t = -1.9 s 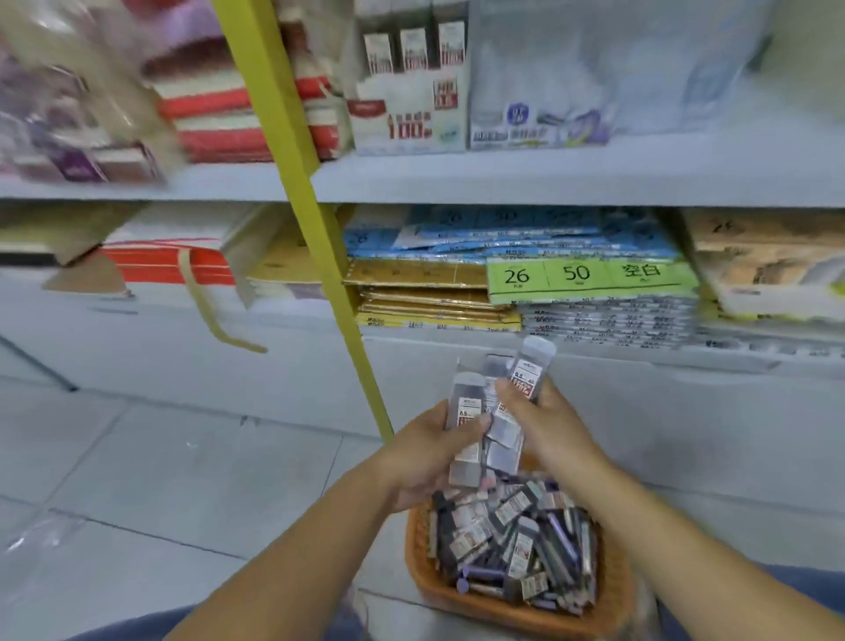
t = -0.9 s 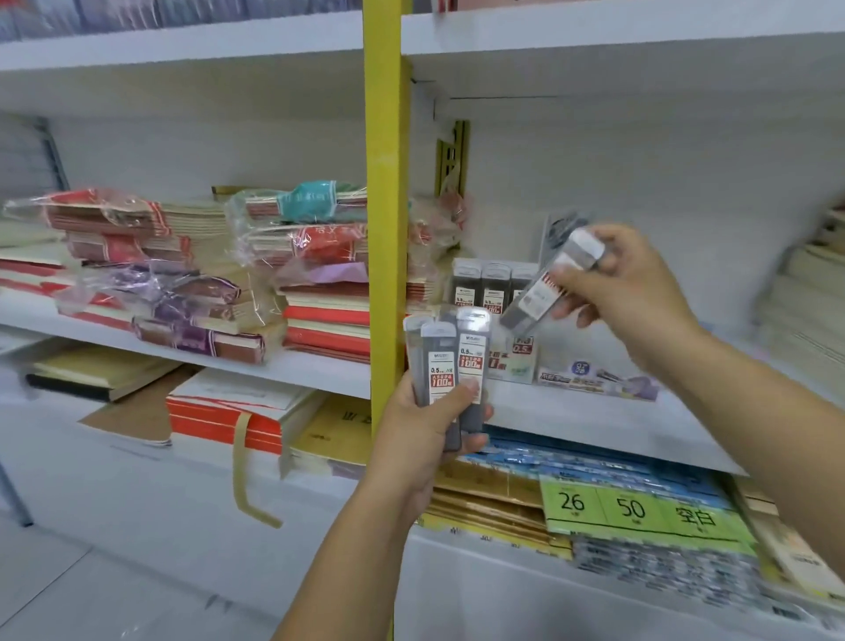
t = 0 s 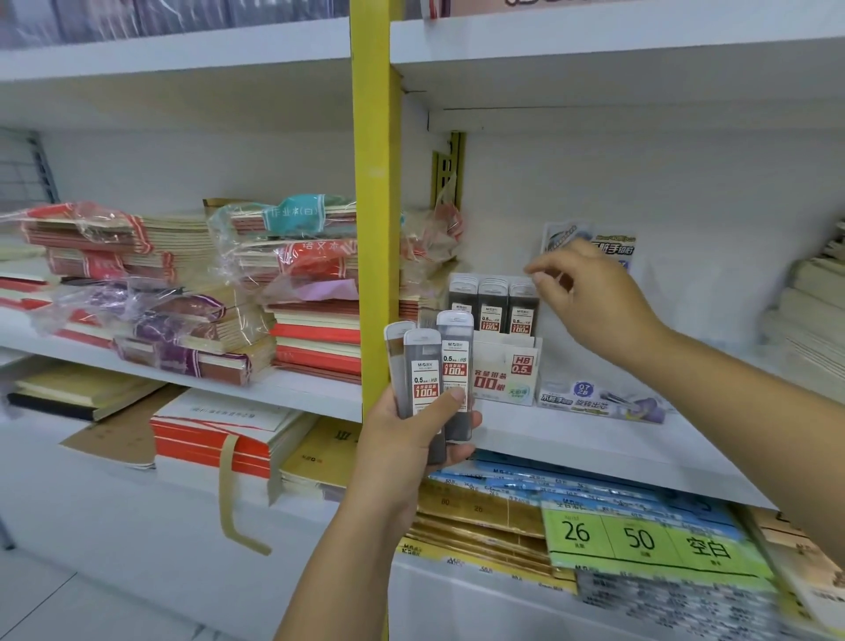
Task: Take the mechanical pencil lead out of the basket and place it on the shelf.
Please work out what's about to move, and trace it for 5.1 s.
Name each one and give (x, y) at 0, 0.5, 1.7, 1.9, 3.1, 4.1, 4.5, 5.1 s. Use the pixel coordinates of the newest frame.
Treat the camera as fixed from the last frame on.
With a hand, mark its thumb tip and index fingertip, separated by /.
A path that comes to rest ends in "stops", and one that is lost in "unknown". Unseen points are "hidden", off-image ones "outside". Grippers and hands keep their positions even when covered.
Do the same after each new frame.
pencil lead case with white cap: (456, 370) (499, 302) hidden hidden hidden hidden hidden hidden
pencil lead case with clear end: hidden (427, 353) (442, 367) (466, 382) (495, 278) hidden hidden hidden
pencil lead case with white cap: (425, 389) (406, 396) (414, 406) (426, 419) (394, 388) (429, 396) (458, 374) (457, 304)
pencil lead case with white cap: (397, 366) (382, 373) (391, 379) (389, 379) (373, 378) (404, 381) (402, 390) (387, 383)
left hand: (459, 387)/(444, 365) (437, 392)/(425, 372) (446, 406)/(442, 384) (460, 419)/(460, 395) (405, 380)/(415, 401) (445, 388)/(453, 392) (436, 405)/(437, 389) (398, 387)/(414, 384)
right hand: (535, 275)/(522, 269) (508, 281)/(519, 263) (460, 334)/(446, 318) (485, 357)/(479, 339) (493, 284)/(517, 224) (438, 372)/(429, 354) (487, 345)/(484, 326) (463, 284)/(463, 256)

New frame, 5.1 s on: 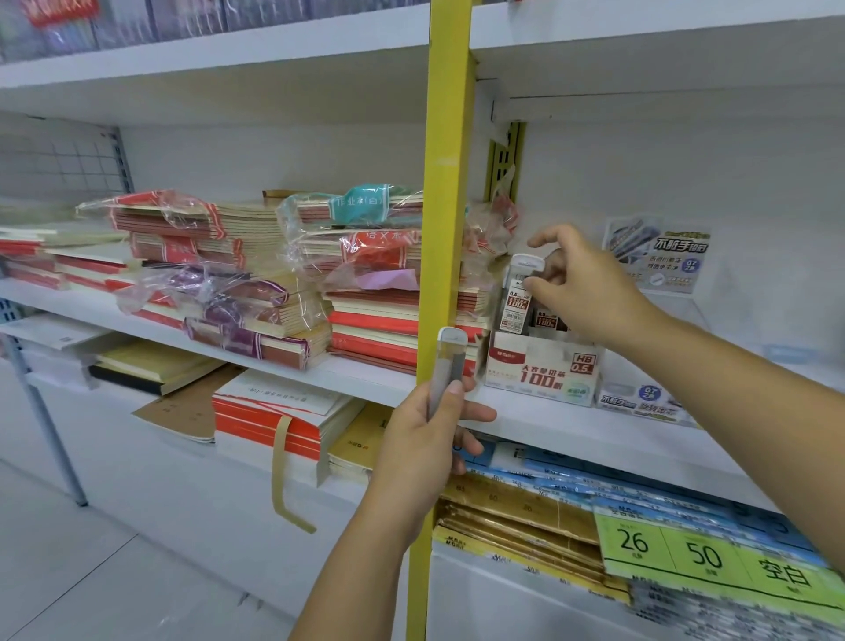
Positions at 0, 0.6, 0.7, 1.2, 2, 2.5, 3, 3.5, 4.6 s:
pencil lead case with white cap: (446, 374) (471, 380) (489, 386) (525, 396) (519, 294) (524, 311) stops
left hand: (456, 379)/(472, 377) (483, 384)/(499, 370) (500, 388)/(519, 369) (526, 416)/(532, 404) (545, 409)/(529, 347) (534, 490)/(539, 447) outside outside outside
right hand: (524, 278)/(525, 249) (525, 325)/(512, 311) (520, 347)/(500, 330) (547, 365)/(545, 344) (526, 269)/(524, 247) (619, 355)/(598, 341) outside outside outside

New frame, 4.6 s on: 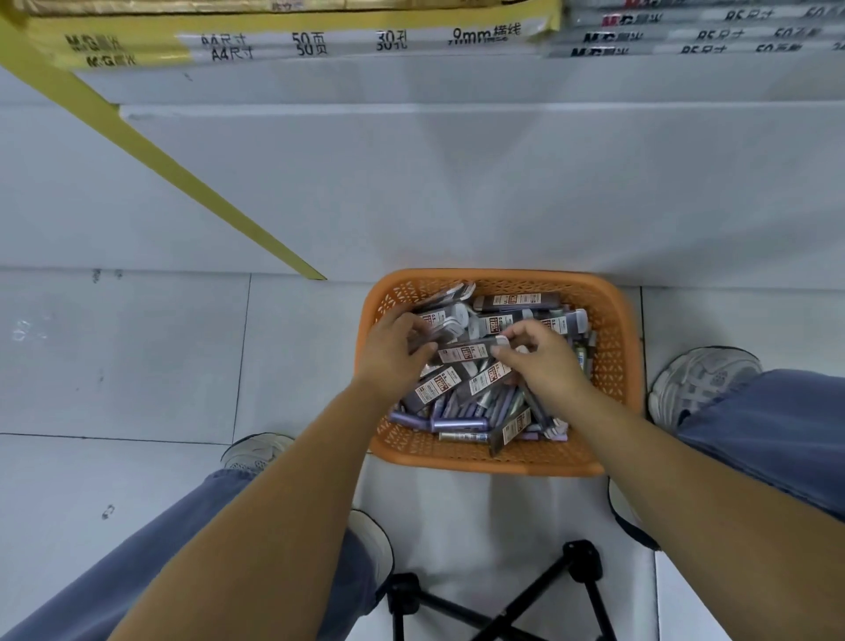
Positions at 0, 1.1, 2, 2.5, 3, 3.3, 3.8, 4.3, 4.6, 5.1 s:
bunch of pencil lead cases: (440, 325) (466, 372) hidden hidden hidden hidden hidden hidden hidden hidden
left hand: (433, 342)/(427, 331) (471, 358)/(469, 341) unknown
right hand: (494, 347)/(500, 341) (479, 345)/(484, 315) unknown

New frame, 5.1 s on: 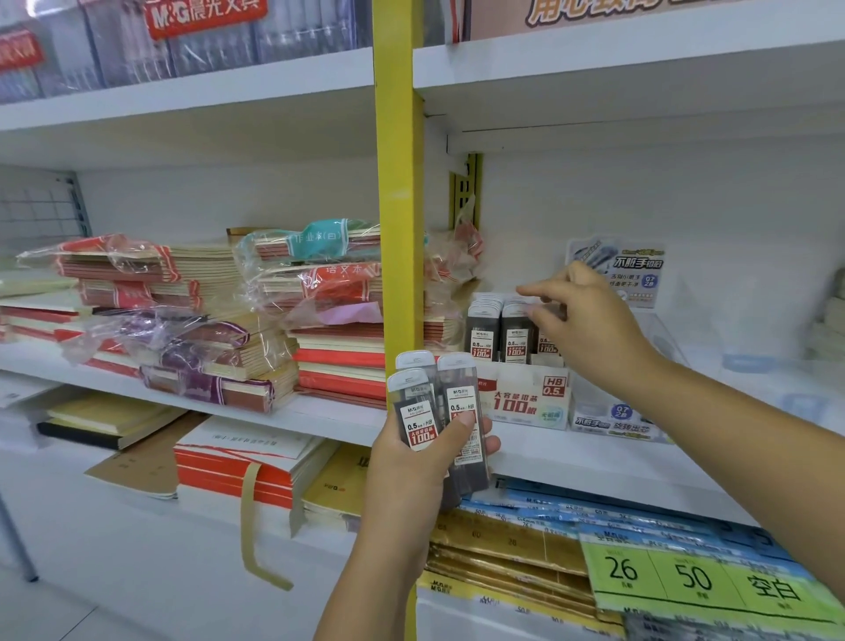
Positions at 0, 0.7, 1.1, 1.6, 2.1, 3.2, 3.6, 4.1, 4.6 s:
pencil lead case with white cap: (463, 420) (531, 298) (517, 338) hidden hidden hidden hidden hidden hidden
pencil lead case with white cap: hidden hidden hidden (479, 435) (541, 314) (520, 338) stops
pencil lead case with white cap: (419, 423) (424, 424) (420, 423) (441, 441) (437, 441) (459, 437) (508, 412) (553, 332) (552, 338)
bunch of pencil lead cases: (441, 426) (434, 425) (431, 423) (455, 440) (445, 436) (458, 432) (473, 425) (460, 429) (470, 423)
left hand: (466, 410)/(451, 390) (469, 409)/(466, 413) (462, 411)/(457, 419) (491, 433)/(486, 406) (475, 419)/(486, 425) (481, 419)/(481, 398) (483, 413)/(504, 405) (460, 406)/(486, 403) (473, 398)/(499, 397)
right hand: (527, 305)/(519, 283) (543, 267)/(542, 253) (522, 306)/(518, 289) (489, 370)/(471, 354) (568, 270)/(566, 266) (521, 330)/(508, 329) (524, 360)/(521, 351) (552, 296)/(553, 292) (563, 301)/(553, 291)

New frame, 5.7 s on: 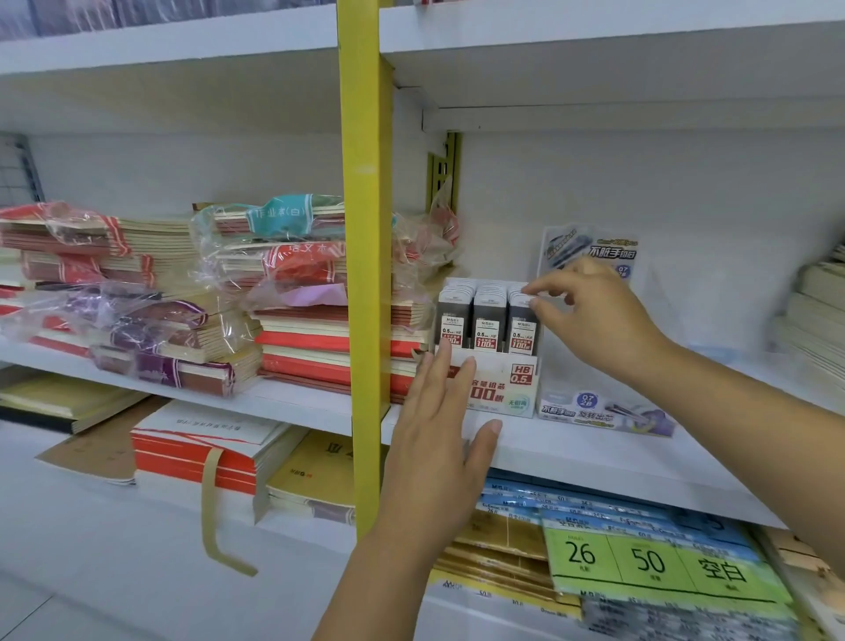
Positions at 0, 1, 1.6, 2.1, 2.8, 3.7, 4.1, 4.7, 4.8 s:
pencil lead case with white cap: hidden hidden hidden hidden hidden (583, 485) (577, 313) (528, 331) (533, 325)
bunch of pencil lead cases: hidden outside outside outside outside (471, 447) (424, 405) (425, 395) (430, 398)
left hand: (493, 415)/(472, 348) outside outside outside outside (521, 468)/(501, 435) (461, 404)/(444, 384) (466, 402)/(447, 381) (472, 409)/(453, 386)
right hand: (531, 298)/(523, 287) outside outside outside outside (525, 494)/(527, 465) (564, 299)/(578, 265) (526, 306)/(530, 283) (527, 310)/(526, 291)

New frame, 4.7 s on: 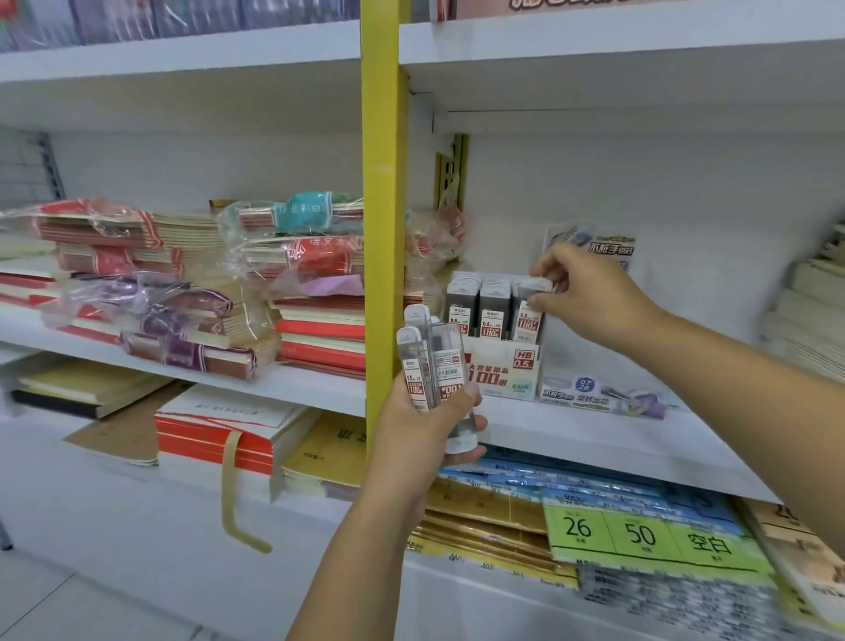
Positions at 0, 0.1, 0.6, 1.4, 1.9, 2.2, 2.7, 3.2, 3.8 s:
pencil lead case with white cap: (452, 383) (459, 389) (502, 375) (516, 364) (532, 295) (527, 317) hidden hidden hidden
pencil lead case with white cap: hidden hidden hidden hidden hidden hidden (473, 404) (500, 407) (478, 409)
pencil lead case with white cap: hidden hidden hidden hidden hidden hidden (455, 349) (451, 379) (386, 364)
bunch of pencil lead cases: (434, 378) (439, 381) (454, 384) (414, 367) (413, 372) (423, 377) (444, 394) (434, 393) (372, 377)
left hand: (472, 384)/(455, 365) (478, 389)/(460, 369) (492, 396)/(481, 377) (461, 379)/(440, 364) (456, 383)/(435, 368) (464, 391)/(445, 371) (501, 419)/(481, 390) (484, 411)/(469, 386) (428, 386)/(409, 373)
right hand: (528, 297)/(532, 276) (529, 301)/(528, 284) (510, 335)/(511, 329) (546, 355)/(552, 336) (526, 277)/(533, 251) (521, 299)/(518, 285) (466, 364)/(468, 337) (500, 359)/(489, 337) (498, 436)/(490, 417)

